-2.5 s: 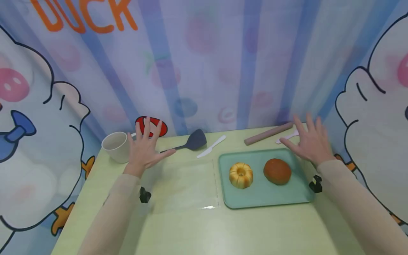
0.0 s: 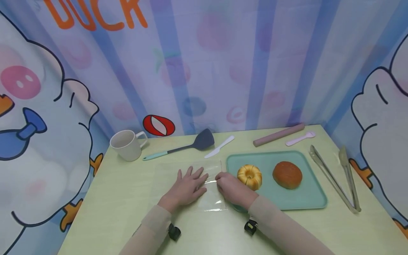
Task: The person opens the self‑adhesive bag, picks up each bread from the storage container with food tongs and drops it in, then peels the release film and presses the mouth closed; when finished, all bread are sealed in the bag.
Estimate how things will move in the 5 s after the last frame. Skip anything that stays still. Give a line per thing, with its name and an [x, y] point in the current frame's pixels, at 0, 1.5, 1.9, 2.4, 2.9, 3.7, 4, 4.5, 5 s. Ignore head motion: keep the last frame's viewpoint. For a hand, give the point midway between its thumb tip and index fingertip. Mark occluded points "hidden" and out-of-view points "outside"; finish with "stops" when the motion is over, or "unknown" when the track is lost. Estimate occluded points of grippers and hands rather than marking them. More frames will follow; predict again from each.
left hand: [207, 177] [201, 174] [199, 171] [196, 169] [196, 171] [195, 168] stops
right hand: [217, 182] [215, 184] [215, 187] [214, 186] [214, 186] [213, 176] [223, 169] [267, 160] [310, 165]

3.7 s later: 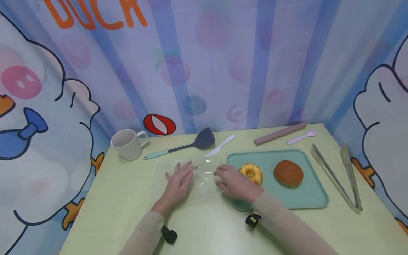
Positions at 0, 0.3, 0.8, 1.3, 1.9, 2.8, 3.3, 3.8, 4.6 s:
metal food tongs: [344, 179] [344, 179] [344, 179] [344, 179] [342, 177] [344, 170] [329, 167] [319, 178] [315, 182]
right hand: [214, 175] [224, 168] [267, 159] [312, 164] [331, 170] [341, 167] [328, 168] [317, 178] [313, 181]

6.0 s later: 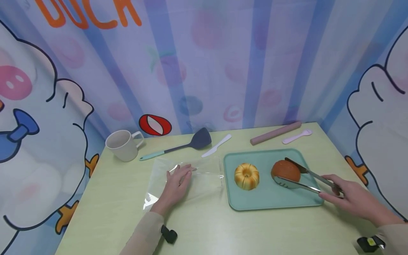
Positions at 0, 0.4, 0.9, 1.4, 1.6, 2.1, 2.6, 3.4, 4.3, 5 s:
round brown bun: [286, 174] [282, 168] [259, 161] [235, 162] [227, 163] [222, 171] [221, 171] [214, 178] [198, 178] [194, 177]
metal food tongs: [309, 180] [307, 175] [285, 168] [258, 165] [250, 165] [242, 168] [241, 168] [235, 174] [217, 175] [210, 175]
right hand: [309, 181] [307, 177] [286, 169] [263, 165] [256, 165] [247, 167] [245, 166] [239, 168] [222, 171] [215, 174]

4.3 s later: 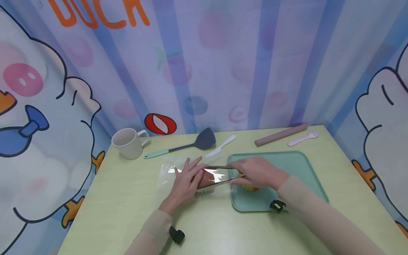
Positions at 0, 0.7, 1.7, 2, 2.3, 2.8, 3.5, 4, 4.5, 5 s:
round brown bun: [202, 178] [198, 176] [195, 179] stops
yellow pumpkin-shaped bread: [249, 184] [249, 184] [249, 184] [249, 184] [249, 184] [249, 184] [249, 184] [251, 176] [252, 177] [250, 167]
metal food tongs: [221, 175] [214, 175] [219, 175] [231, 172] [243, 171] [262, 167] [282, 180] [281, 182] [283, 182] [281, 173]
right hand: [226, 171] [218, 174] [223, 173] [235, 170] [247, 168] [264, 166] [283, 178] [281, 180] [283, 179] [283, 173]

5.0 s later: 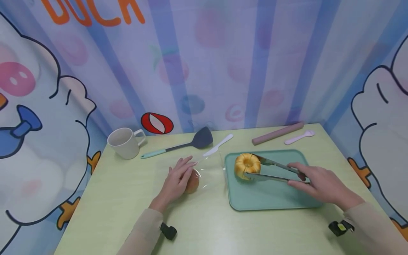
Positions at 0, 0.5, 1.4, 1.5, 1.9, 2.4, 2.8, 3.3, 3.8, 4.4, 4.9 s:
yellow pumpkin-shaped bread: [247, 166] [236, 163] [217, 171] [216, 170] [213, 170] [212, 171] stops
metal food tongs: [278, 171] [267, 167] [246, 171] [245, 171] [241, 171] [240, 172] [240, 175] [254, 171] [276, 162] [307, 158] [331, 164]
right hand: [280, 171] [269, 167] [247, 169] [246, 169] [242, 169] [241, 171] [242, 172] [255, 169] [274, 163] [303, 162] [322, 168]

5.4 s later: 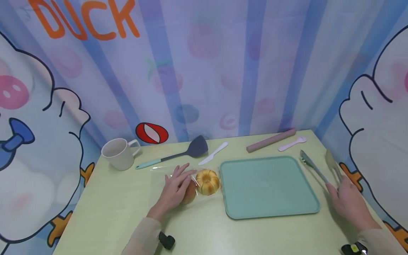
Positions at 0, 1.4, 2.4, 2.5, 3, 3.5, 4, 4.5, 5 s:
clear plastic self-adhesive bag: hidden [187, 187] [186, 188] [186, 188] [186, 188] [186, 189] [187, 189] [190, 190] [202, 191]
round brown bun: [187, 192] [187, 192] [187, 192] [187, 192] [187, 192] [187, 192] [189, 190] [188, 194] [200, 195]
yellow pumpkin-shaped bread: [207, 182] [207, 182] [207, 182] [207, 182] [207, 182] [207, 182] [207, 182] [208, 176] [207, 169]
metal food tongs: [327, 174] [331, 183] stops
right hand: [324, 177] [311, 164] [235, 182] [230, 185] [216, 190] [210, 192] [208, 192] [214, 185] [223, 173]

